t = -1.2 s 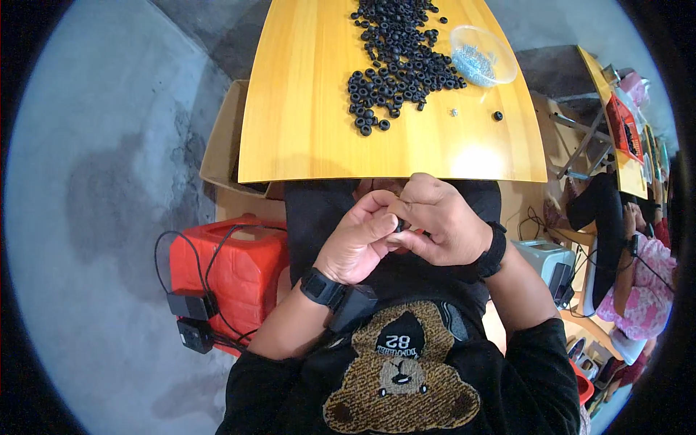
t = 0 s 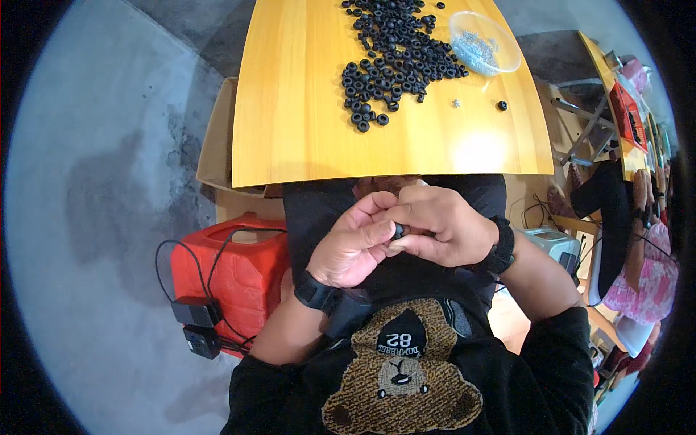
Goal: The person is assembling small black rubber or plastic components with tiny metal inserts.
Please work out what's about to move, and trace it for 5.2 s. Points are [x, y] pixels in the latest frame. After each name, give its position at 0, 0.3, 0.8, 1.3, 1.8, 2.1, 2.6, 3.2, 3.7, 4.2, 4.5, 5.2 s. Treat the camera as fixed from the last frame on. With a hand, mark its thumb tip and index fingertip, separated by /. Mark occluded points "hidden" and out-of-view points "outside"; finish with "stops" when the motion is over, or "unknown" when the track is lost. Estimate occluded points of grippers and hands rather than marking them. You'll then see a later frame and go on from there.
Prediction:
black rubber grommet: [397, 231] [398, 234] [396, 235] [383, 221] [384, 210] [373, 205] [363, 205] [230, 206] hidden hidden hidden hidden
left hand: [389, 223]/[395, 200] [386, 230]/[395, 205] [386, 229]/[396, 207] [372, 210]/[381, 197] [370, 207]/[384, 196] [362, 207]/[378, 196] [348, 203]/[370, 194] [218, 200]/[228, 199] [206, 184]/[210, 172] [266, 156]/[267, 143] [271, 158]/[272, 149] [271, 157]/[272, 150]
right hand: [401, 253]/[395, 232] [403, 253]/[396, 235] [400, 253]/[388, 235] [386, 242]/[379, 213] [393, 227]/[387, 201] [383, 222]/[380, 197] [373, 217]/[364, 196] [423, 197]/[418, 184] [424, 186]/[424, 180] [393, 136]/[391, 121] [394, 139]/[392, 121] [396, 143]/[391, 122]

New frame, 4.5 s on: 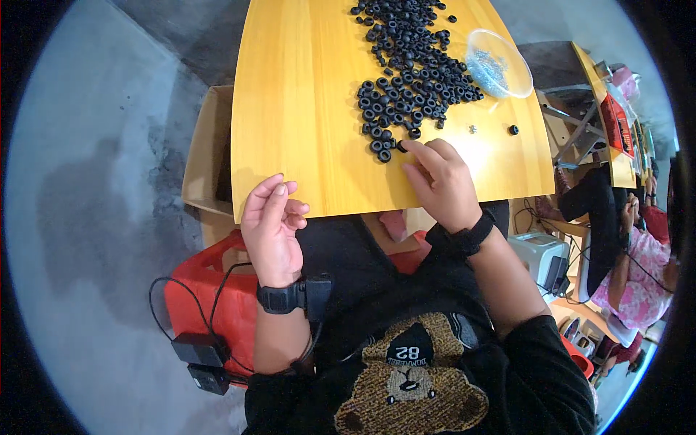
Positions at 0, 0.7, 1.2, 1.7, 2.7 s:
black rubber grommet: [402, 146] [403, 149] [403, 152] [408, 159] [397, 217]
right hand: [414, 168]/[411, 148] [414, 171]/[410, 149] [415, 171]/[410, 155] [414, 171]/[414, 161] [404, 220]/[407, 196]

